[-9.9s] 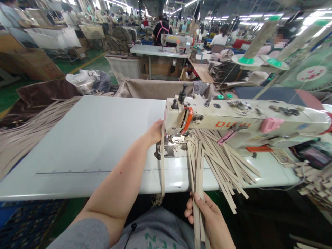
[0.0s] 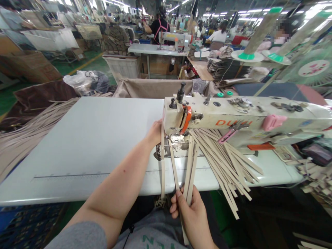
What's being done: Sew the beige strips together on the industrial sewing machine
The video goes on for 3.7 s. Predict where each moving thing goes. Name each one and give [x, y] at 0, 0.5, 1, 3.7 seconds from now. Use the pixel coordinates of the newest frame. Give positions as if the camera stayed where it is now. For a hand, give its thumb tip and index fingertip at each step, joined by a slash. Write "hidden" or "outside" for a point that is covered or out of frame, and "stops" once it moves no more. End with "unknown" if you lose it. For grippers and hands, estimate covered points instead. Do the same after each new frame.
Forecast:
bunch of beige strips: [189, 185] [189, 185] [189, 185] [187, 199]
right hand: [176, 186]/[178, 193] [175, 185]/[177, 191] [177, 186]/[178, 191] [177, 207]/[174, 204]

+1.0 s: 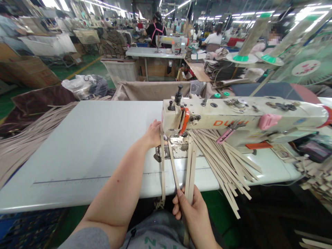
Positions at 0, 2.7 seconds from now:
bunch of beige strips: [190, 185] [188, 200]
left hand: [165, 142]/[167, 131] [167, 133]/[171, 128]
right hand: [177, 187]/[179, 192] [179, 208]/[175, 206]

